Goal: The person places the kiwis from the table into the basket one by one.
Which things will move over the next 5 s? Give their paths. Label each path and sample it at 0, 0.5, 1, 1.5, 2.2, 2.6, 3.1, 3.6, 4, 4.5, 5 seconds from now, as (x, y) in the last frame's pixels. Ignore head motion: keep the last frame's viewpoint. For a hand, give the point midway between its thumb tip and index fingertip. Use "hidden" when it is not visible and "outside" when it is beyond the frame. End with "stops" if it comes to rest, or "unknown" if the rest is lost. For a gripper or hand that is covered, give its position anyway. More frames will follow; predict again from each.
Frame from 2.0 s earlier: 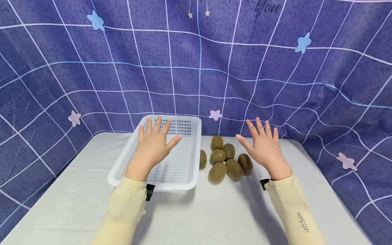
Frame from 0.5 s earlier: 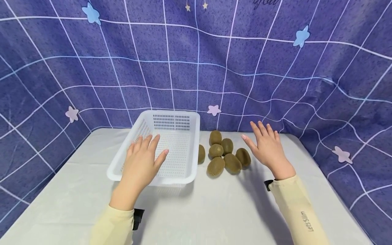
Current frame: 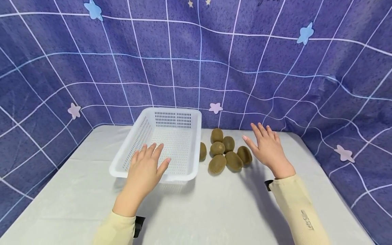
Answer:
left hand: (162, 152) (167, 158) (168, 163) (167, 167) (168, 169) stops
right hand: (244, 130) (245, 132) (246, 136) (245, 138) unknown

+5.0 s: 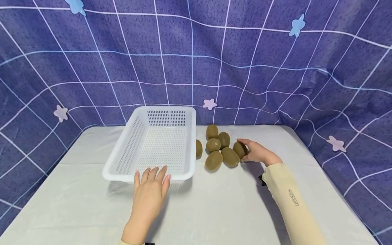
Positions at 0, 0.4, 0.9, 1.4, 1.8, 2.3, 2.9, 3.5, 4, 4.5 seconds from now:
brown kiwi: (240, 150) (242, 150) (243, 150) (245, 146) (240, 136) (231, 125) (213, 111) (190, 104) (172, 107) (159, 120)
right hand: (236, 150) (238, 150) (239, 150) (241, 146) (237, 137) (228, 125) (208, 112) (185, 105) (168, 108) (154, 122)

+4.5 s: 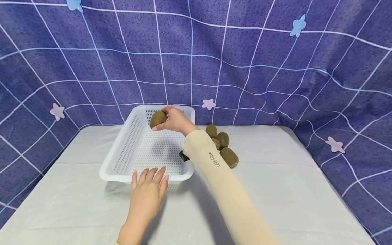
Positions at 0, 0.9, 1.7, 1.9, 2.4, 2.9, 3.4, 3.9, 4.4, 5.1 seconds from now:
brown kiwi: (158, 120) (161, 141) (157, 150) stops
right hand: (153, 121) (158, 140) (157, 133) (156, 129) (156, 120) (165, 116) (187, 116) (209, 121) (221, 132) (227, 151)

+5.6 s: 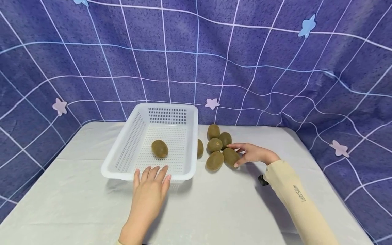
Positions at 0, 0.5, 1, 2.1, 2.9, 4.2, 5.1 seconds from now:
brown kiwi: (231, 157) (232, 157) (233, 157) (233, 147) (218, 133) (186, 110) (169, 122)
right hand: (227, 156) (229, 157) (229, 158) (230, 147) (215, 132) (181, 111) (164, 124)

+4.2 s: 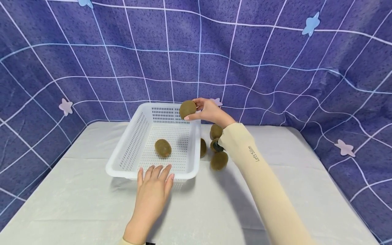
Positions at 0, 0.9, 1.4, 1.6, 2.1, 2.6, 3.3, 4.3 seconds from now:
brown kiwi: (188, 110) (172, 122) (173, 129) (175, 138) (185, 142) stops
right hand: (184, 110) (167, 124) (170, 130) (171, 130) (168, 125) (166, 115) (190, 108) (220, 127)

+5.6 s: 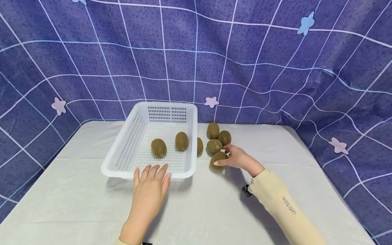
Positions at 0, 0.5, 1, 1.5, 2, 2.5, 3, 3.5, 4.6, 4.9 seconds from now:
brown kiwi: (218, 161) (218, 160) (219, 160) (219, 156) (215, 147) (210, 130) (195, 121) (186, 113) (167, 117) (166, 119)
right hand: (216, 156) (213, 162) (214, 161) (215, 159) (213, 149) (208, 133) (192, 123) (182, 114) (162, 117) (162, 120)

